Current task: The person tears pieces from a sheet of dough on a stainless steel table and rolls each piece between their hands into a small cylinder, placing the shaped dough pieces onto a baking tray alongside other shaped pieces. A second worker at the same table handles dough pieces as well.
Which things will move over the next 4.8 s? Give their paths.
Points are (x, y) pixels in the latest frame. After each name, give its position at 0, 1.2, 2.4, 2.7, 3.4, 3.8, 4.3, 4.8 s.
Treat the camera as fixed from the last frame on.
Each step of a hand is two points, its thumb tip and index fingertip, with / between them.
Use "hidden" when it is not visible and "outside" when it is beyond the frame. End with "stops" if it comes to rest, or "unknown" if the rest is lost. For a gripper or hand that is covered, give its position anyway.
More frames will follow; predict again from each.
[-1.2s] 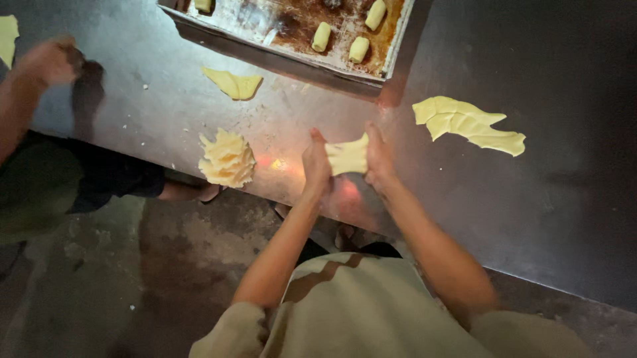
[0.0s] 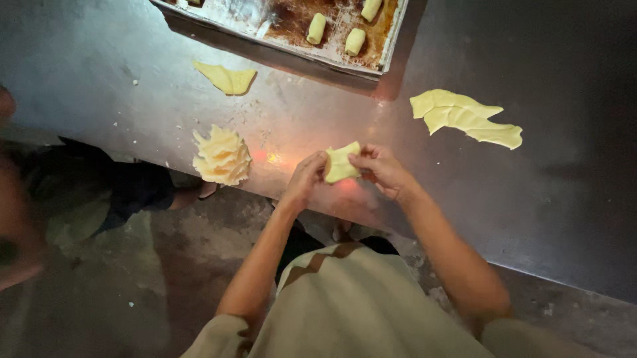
small yellow dough piece: (341, 163) (348, 136) (355, 141) (353, 145) (353, 160) (353, 161) (354, 166) (344, 165)
left hand: (323, 153)/(334, 157) (257, 199)/(262, 192) (351, 135)/(344, 120) (350, 138)/(348, 132) (332, 176)/(337, 168) (348, 167)/(342, 150) (349, 175)/(348, 161) (339, 173)/(334, 153)
right hand: (351, 153)/(348, 152) (246, 155)/(246, 148) (352, 128)/(350, 118) (358, 146)/(352, 135) (364, 175)/(368, 160) (355, 171)/(355, 152) (362, 172)/(355, 156) (356, 182)/(351, 153)

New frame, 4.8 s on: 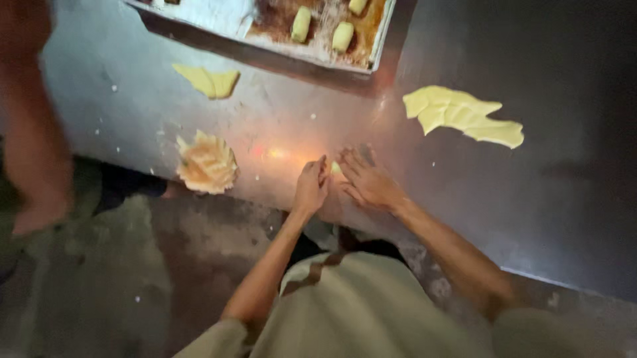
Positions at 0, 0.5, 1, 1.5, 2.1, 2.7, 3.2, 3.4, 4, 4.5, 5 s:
small yellow dough piece: (335, 168) (348, 160) (348, 167) (344, 155) (339, 148) outside (281, 14) stops
flat yellow dough segment: (416, 101) (416, 101) (416, 101) (416, 101) (416, 101) (416, 101) (416, 101) (416, 101) (416, 101) (436, 97) (372, 138)
left hand: (330, 177)/(325, 155) (341, 168)/(332, 153) (339, 177)/(339, 162) (344, 168)/(341, 162) (318, 168)/(321, 161) (233, 205)/(240, 199) (223, 197)/(231, 191) (228, 198)/(236, 192) (298, 187)/(305, 183) (443, 99)/(428, 90) (371, 139)/(373, 136)
right hand: (347, 186)/(342, 156) (356, 165)/(357, 142) (352, 179)/(343, 152) (349, 161)/(350, 144) (340, 153)/(343, 142) outside (307, 18)/(320, 14) (294, 20)/(313, 11) (442, 143)/(450, 142) (438, 102)/(436, 80) (423, 102)/(421, 95)

